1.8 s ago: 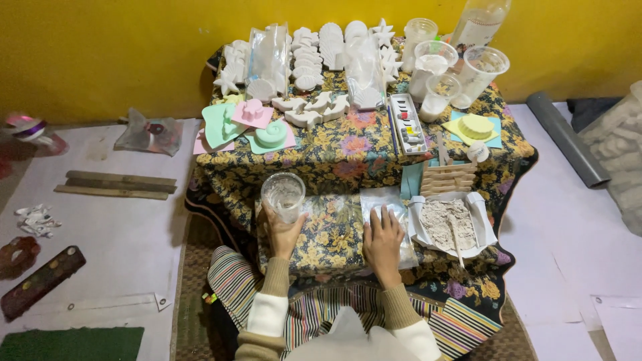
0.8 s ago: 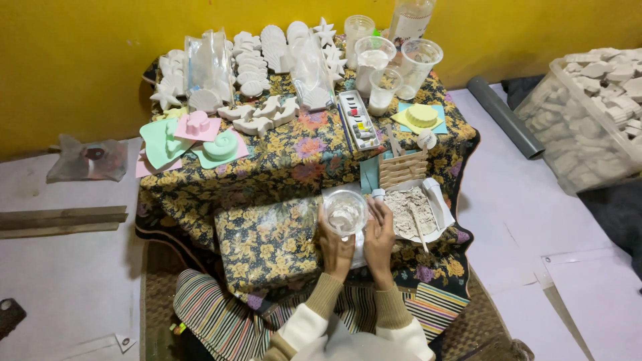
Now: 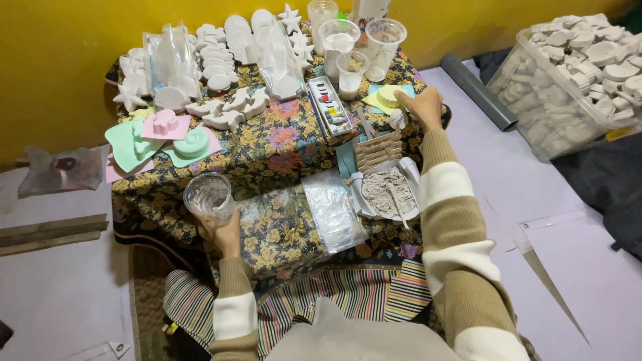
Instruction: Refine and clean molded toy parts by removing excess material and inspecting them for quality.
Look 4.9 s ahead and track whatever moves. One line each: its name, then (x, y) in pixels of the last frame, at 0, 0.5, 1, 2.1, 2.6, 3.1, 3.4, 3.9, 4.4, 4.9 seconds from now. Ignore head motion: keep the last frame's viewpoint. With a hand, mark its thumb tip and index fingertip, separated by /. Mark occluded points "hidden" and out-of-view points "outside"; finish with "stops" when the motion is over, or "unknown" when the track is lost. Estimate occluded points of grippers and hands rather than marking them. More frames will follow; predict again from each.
clear plastic cup: (210, 198) (224, 227) stops
yellow silicone mold: (388, 97) (394, 92) (342, 213) (303, 251) (313, 248) (317, 243) (319, 241) (321, 237) (294, 228) (304, 234)
white plaster shell cast: hidden hidden hidden (301, 251) (310, 249) (314, 243) (316, 243) (320, 235) (303, 233) (310, 235)
blue square card: (399, 96) (411, 87) (336, 204) (335, 238) stops
small round whitish tag: (397, 119) (402, 118) hidden hidden hidden hidden hidden hidden (307, 265) hidden
left hand: (242, 211)/(198, 211) (258, 234)/(207, 231) (321, 244)/(322, 225) (281, 256)/(297, 245) (290, 255)/(291, 254) (292, 252)/(295, 262) (293, 249)/(296, 261) (297, 245)/(301, 256) (278, 247)/(283, 257) (302, 245)/(304, 254)
right hand: (395, 95)/(421, 96) (395, 89)/(412, 90) (342, 218)/(346, 209) (353, 224)/(361, 205) (331, 230)/(329, 236) (340, 227)/(336, 232) (342, 226)/(338, 232) (343, 220)/(342, 227) (324, 241)/(324, 229) (308, 251)/(315, 235)

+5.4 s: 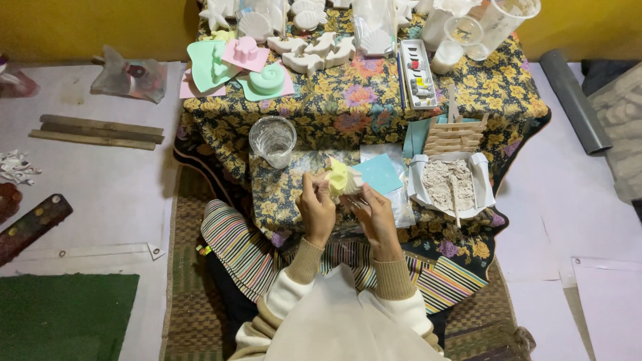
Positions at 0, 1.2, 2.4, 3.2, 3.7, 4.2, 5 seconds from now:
yellow silicone mold: (338, 178) (326, 180) (315, 189) stops
white plaster shell cast: (353, 182) (383, 180) (376, 189) (371, 186) stops
left hand: (323, 178)/(323, 187) (310, 175)/(311, 175) (374, 184)/(367, 184) (354, 194)/(360, 185) (364, 205)/(357, 184) (363, 206)/(357, 187) (363, 206)/(356, 190)
right hand: (363, 185)/(352, 180) (392, 184)/(384, 190) (396, 190)/(396, 196) (396, 196)/(392, 190) (373, 197)/(365, 175) (369, 195)/(371, 171) (390, 172)/(390, 173)

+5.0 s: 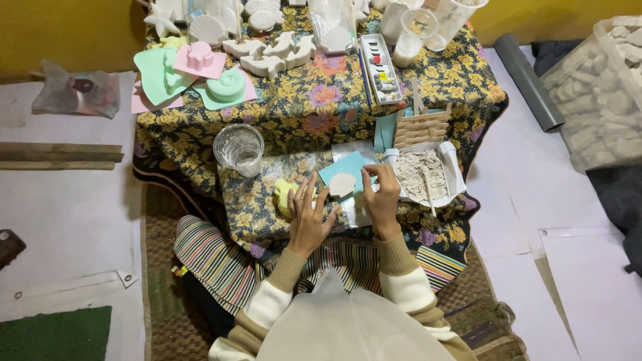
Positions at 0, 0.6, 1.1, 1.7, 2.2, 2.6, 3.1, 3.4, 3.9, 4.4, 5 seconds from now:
black sandpaper sheet: hidden hidden hidden hidden hidden hidden (486, 87) (403, 151) (341, 204) (359, 215) (359, 188)
woven wooden stick panel: (421, 128) (421, 128) (424, 136) (425, 141) (424, 141) (429, 136) (424, 129) stops
left hand: (338, 206)/(329, 191) (340, 206)/(330, 191) (340, 207)/(330, 192) (340, 207)/(329, 192) (339, 206)/(328, 191) (338, 206)/(327, 191) (337, 210)/(327, 189) (341, 209)/(333, 191) (364, 211)/(336, 177) (369, 233)/(337, 179) (344, 204)/(341, 187)
right hand: (362, 169)/(362, 170) (441, 129)/(448, 109) (449, 136)/(439, 128) (455, 128)/(443, 136) (439, 128)/(440, 128) (448, 118)/(447, 116) (518, 108)/(522, 113) (430, 176)/(431, 180) (370, 220)/(367, 212) (367, 211)/(365, 211) (368, 181)/(362, 175)

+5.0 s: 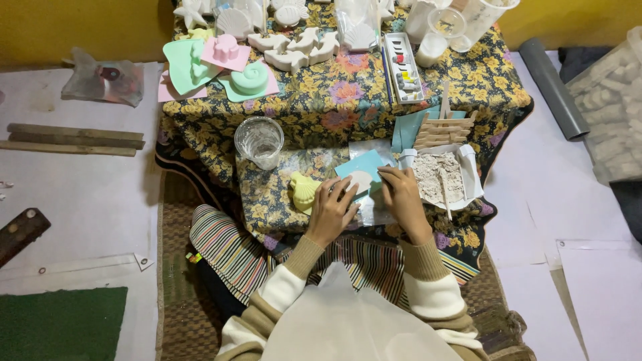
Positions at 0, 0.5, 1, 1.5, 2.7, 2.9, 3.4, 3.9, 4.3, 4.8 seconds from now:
white plaster shell cast: (359, 183) (358, 180) (357, 181) (358, 181) (363, 182) (350, 193) (330, 211) (335, 223) (336, 223) (327, 216)
black sandpaper sheet: (375, 189) (371, 187) (369, 188) (371, 186) (412, 212) (408, 220) (384, 211) (364, 217) (364, 217) (369, 213)
left hand: (359, 203)/(356, 187) (359, 200)/(357, 189) (359, 200)/(358, 189) (359, 203)/(358, 189) (368, 192)/(358, 165) (365, 198)/(346, 178) (337, 216)/(323, 195) (343, 231)/(329, 208) (346, 229)/(330, 208) (336, 221)/(320, 202)
right hand: (385, 181)/(378, 175) (381, 184)/(374, 180) (376, 187)/(371, 182) (378, 186)/(372, 179) (411, 204)/(408, 202) (407, 206)/(402, 207) (379, 224)/(377, 213) (362, 237)/(355, 225) (362, 235)/(356, 222) (362, 225)/(361, 215)

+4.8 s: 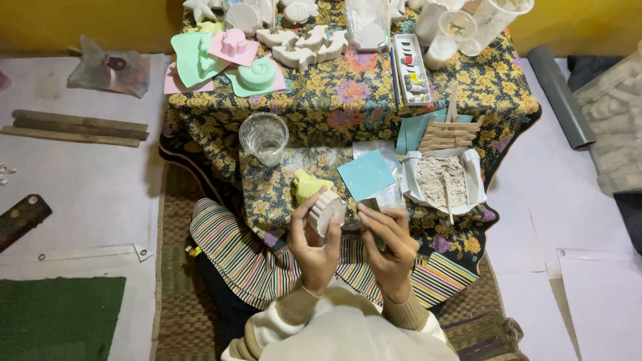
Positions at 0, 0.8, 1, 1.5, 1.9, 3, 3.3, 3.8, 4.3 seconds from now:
yellow silicone mold: (310, 187) (318, 194) (317, 192) (334, 196) (332, 204) (325, 204) (327, 204) (329, 203) (324, 201)
white plaster shell cast: (327, 213) (311, 188) (309, 191) (332, 211) (345, 226) (341, 224) (344, 227) (342, 226) (336, 221)
black sandpaper sheet: (369, 212) (388, 211) (387, 212) (376, 216) (377, 228) (368, 223) (373, 227) (371, 220) (365, 220)
small round whitish tag: hidden (324, 216) (324, 216) (345, 235) hidden hidden hidden hidden hidden
left hand: (336, 218)/(320, 199) (314, 193)/(306, 179) (314, 195)/(303, 183) (332, 211)/(318, 186) (351, 238)/(317, 202) (348, 231)/(315, 206) (349, 237)/(311, 210) (344, 233)/(311, 201) (340, 227)/(310, 199)
right hand: (361, 224)/(361, 214) (387, 209)/(385, 206) (387, 209)/(384, 206) (376, 214)/(372, 208) (371, 241)/(368, 237) (367, 234)/(360, 229) (373, 238)/(365, 233) (368, 237)/(365, 229) (361, 235)/(359, 224)

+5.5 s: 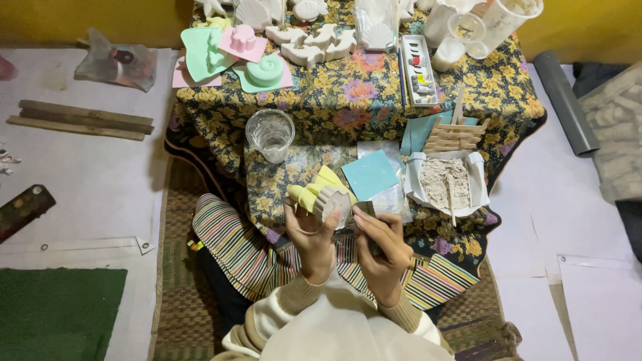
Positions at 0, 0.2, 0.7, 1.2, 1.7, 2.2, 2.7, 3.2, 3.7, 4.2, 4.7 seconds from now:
yellow silicone mold: (319, 190) (318, 189) (326, 189) (340, 188) (338, 187) (321, 193) (321, 190) (321, 190) (325, 191) (326, 185) (335, 163)
white plaster shell cast: (333, 206) (332, 203) (333, 203) (336, 202) (334, 201) (333, 203) (334, 204) (335, 202) (340, 204) (334, 196) (356, 181)
black sandpaper sheet: (363, 213) (356, 218) (356, 220) (357, 223) (354, 226) (361, 205) (363, 213) (366, 197) (371, 203) (384, 211) (424, 203)
left hand: (336, 212)/(298, 189) (336, 210)/(304, 193) (334, 208)/(311, 190) (333, 205)/(318, 190) (331, 203)/(318, 193) (343, 209)/(314, 196) (337, 208)/(308, 195) (338, 211)/(310, 189) (343, 208)/(317, 192) (336, 199)/(313, 187) (352, 191)/(326, 170)
right hand: (360, 227)/(356, 218) (352, 232)/(348, 223) (353, 238)/(348, 228) (355, 239)/(350, 230) (353, 244)/(346, 234) (357, 218)/(347, 211) (361, 230)/(356, 223) (363, 215)/(359, 204) (369, 218)/(361, 208) (379, 228)/(379, 216) (418, 216)/(423, 204)

